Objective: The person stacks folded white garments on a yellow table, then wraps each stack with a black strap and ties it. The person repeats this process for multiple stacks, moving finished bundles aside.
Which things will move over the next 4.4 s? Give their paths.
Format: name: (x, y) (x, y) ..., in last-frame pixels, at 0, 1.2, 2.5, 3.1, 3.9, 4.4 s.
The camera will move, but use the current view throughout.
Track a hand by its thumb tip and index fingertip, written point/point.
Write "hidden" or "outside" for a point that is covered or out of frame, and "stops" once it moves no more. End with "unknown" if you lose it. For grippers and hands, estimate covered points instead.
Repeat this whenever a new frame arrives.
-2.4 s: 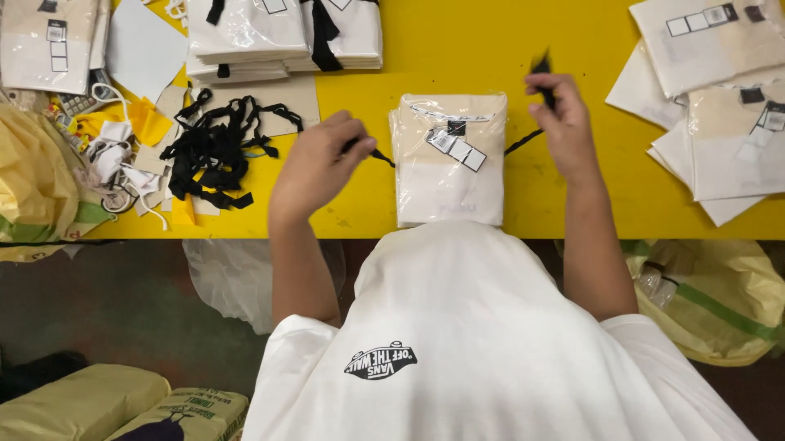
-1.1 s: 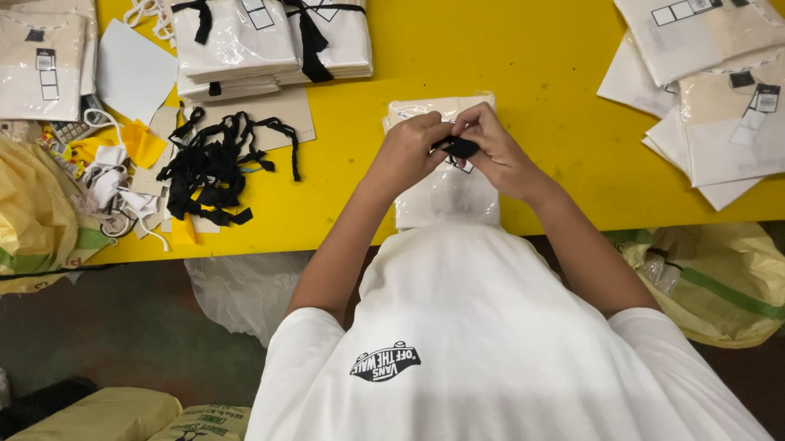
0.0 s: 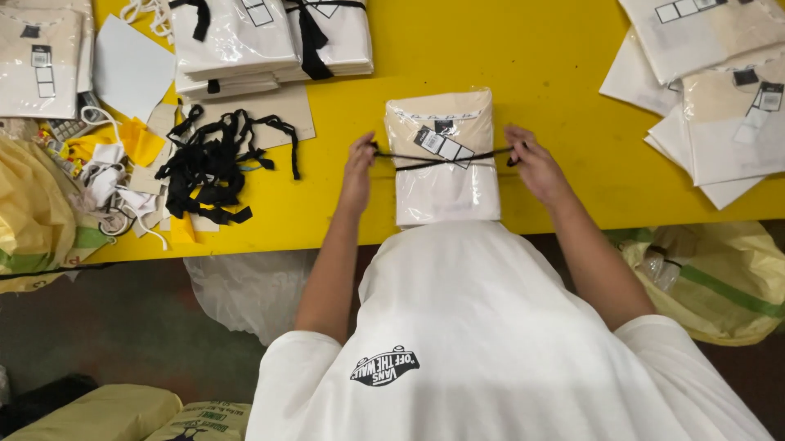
black fabric strap: (444, 160) (457, 152) (467, 148) (435, 164) (439, 160) (441, 158)
left hand: (370, 148)/(379, 138) (433, 169)/(419, 172) (432, 164)/(416, 171) (431, 165)/(419, 165) (423, 160)/(414, 165) (428, 154)/(431, 158)
right hand: (515, 142)/(506, 139) (500, 155)/(487, 154) (639, 250)/(669, 244) (456, 177)/(458, 176) (450, 150)/(443, 148) (443, 152)/(441, 142)

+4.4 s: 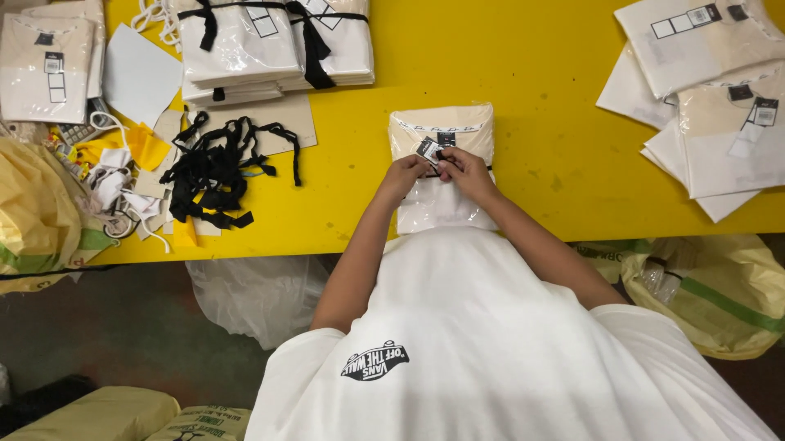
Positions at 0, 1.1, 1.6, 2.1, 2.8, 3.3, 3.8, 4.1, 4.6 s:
stack of bagged cream shirts: (443, 169) (443, 169) (443, 169) (443, 169) (442, 167) (444, 134) (443, 129) stops
left hand: (426, 165)/(430, 168) (432, 177)/(432, 169) (440, 173)/(442, 158) (437, 177)/(435, 172) (386, 139)/(404, 149) (383, 136)/(376, 118) (384, 128)/(363, 103) (384, 125)/(369, 102) (382, 124)/(373, 108)
right hand: (442, 163)/(440, 153) (439, 163)/(438, 159) (441, 168)/(440, 164) (443, 169)/(443, 177) (487, 131)/(482, 140) (470, 162)/(503, 115) (467, 157)/(478, 130) (463, 155)/(478, 136) (462, 150)/(493, 127)

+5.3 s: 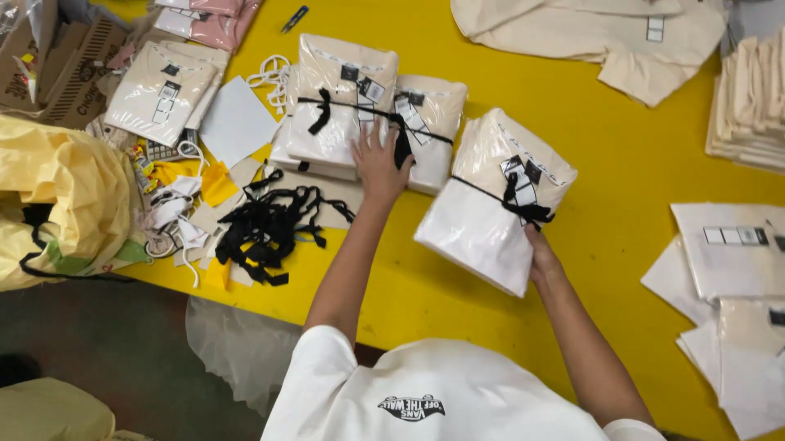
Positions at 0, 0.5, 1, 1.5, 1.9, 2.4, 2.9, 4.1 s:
stack of bagged cream shirts: (497, 200) (437, 111) (400, 135) stops
black fabric strap: (340, 206) (340, 206) (340, 206) (340, 206) (340, 206) (454, 308) (500, 333) (538, 307)
strapped bundle of bagged shirts: (342, 104) (325, 86) (313, 91) (309, 137) stops
left hand: (411, 158)/(395, 126) (363, 116)/(335, 60) (366, 118)/(330, 78) (398, 316)/(380, 290) (358, 274)/(352, 251) (474, 347)/(472, 332) (453, 303)/(466, 302) (418, 279)/(422, 277)
right hand: (523, 221)/(510, 221) (457, 123)/(461, 124) (464, 120)/(462, 125) (497, 341)/(494, 325) (495, 336)/(498, 330) (471, 308)/(466, 305) (532, 346)/(527, 333) (713, 261)/(710, 265)

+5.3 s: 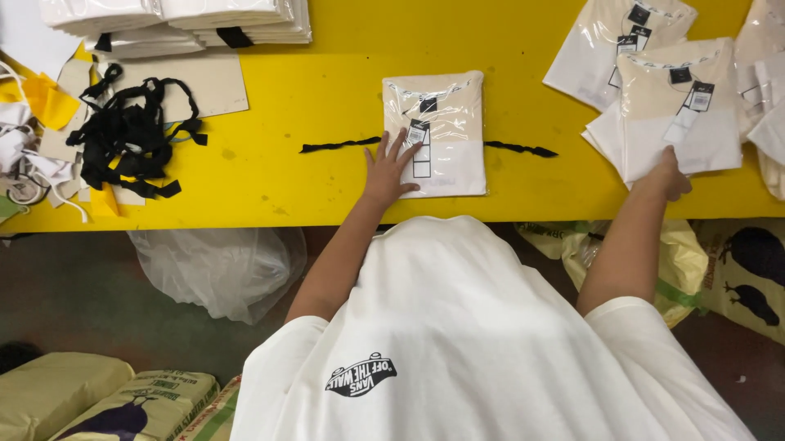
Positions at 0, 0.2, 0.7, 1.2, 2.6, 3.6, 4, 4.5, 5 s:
bagged folded cream shirt: (434, 135) (438, 135) (416, 129) hidden hidden hidden hidden hidden hidden
bagged folded cream shirt: (678, 110) (680, 102) (511, 115) (438, 138) hidden hidden hidden hidden hidden
bagged folded cream shirt: (604, 49) (604, 49) (604, 49) (604, 49) (437, 131) (439, 134) (432, 144) hidden hidden
bagged folded cream shirt: (607, 135) (607, 135) (607, 135) (607, 135) (607, 135) (675, 128) (521, 99) (446, 133) (439, 132)
bagged folded cream shirt: hidden hidden (685, 71) (685, 71) (685, 71) (685, 71) (685, 71) (685, 71) (658, 111)
left hand: (416, 187)/(422, 144) (420, 188)/(425, 142) (463, 130)/(453, 112) (412, 150)/(378, 119) (417, 113)/(407, 103) (391, 134)/(370, 113) (379, 126)/(389, 121) (407, 140)/(395, 139) (392, 135)/(379, 131)
right hand: (665, 141)/(682, 179) (670, 140)/(673, 149) (523, 170)/(520, 153) (530, 153)/(535, 148) (484, 173)/(489, 158) (664, 162)/(692, 173) (538, 151)/(551, 128) (520, 158)/(547, 143) (639, 146)/(646, 145)

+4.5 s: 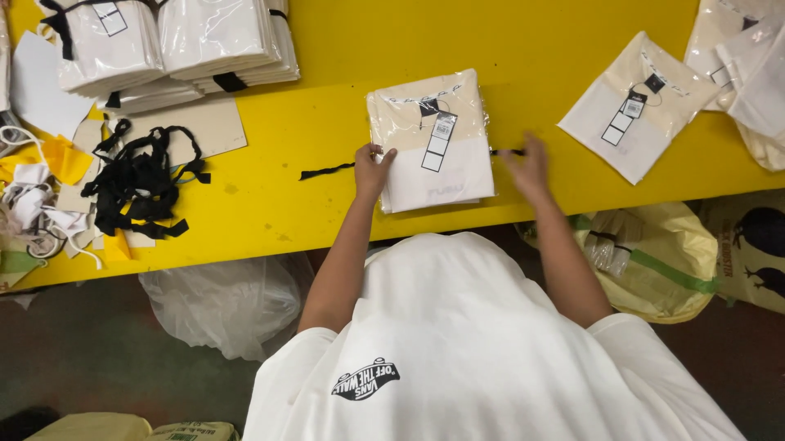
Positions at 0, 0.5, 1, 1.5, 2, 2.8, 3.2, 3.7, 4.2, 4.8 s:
bagged folded cream shirt: (430, 141) (423, 140) (403, 173) hidden hidden hidden hidden hidden hidden hidden
bagged folded cream shirt: (637, 108) (627, 96) (488, 94) (432, 138) (437, 139) (452, 138) (455, 136) (460, 135) (464, 136) (450, 132)
left hand: (394, 150)/(382, 151) (378, 147)/(367, 145) (383, 111)/(409, 107) (391, 152)/(377, 143) (409, 133)/(371, 133) (408, 137)/(371, 133) (406, 137)/(372, 133) (407, 136)/(373, 131) (411, 138)/(375, 133) (406, 125)/(377, 133)
right hand: (502, 154)/(525, 137) (617, 131)/(624, 131) (509, 161)/(519, 131) (480, 153)/(486, 153) (485, 133)/(479, 139) (469, 141)/(467, 133) (457, 140)/(481, 127) (458, 143)/(468, 125) (464, 136)/(473, 121) (458, 99)/(471, 118)

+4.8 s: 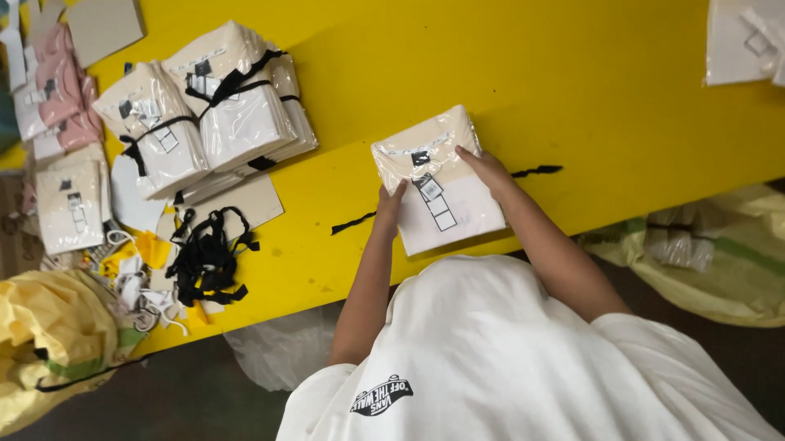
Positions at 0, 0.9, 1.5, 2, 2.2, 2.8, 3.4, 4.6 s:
left hand: (408, 173)/(387, 183) (390, 162)/(387, 176) (388, 164)/(390, 173) (385, 164)/(387, 170) (385, 163)/(387, 169) (391, 165)/(386, 171) (392, 200)/(371, 203) (408, 251)/(393, 209)
right hand: (445, 145)/(469, 154) (443, 141)/(460, 150) (450, 146)/(461, 147) (450, 144)/(460, 143) (452, 145)/(462, 143) (456, 143)/(476, 143) (477, 159)/(488, 160) (487, 231)/(477, 180)

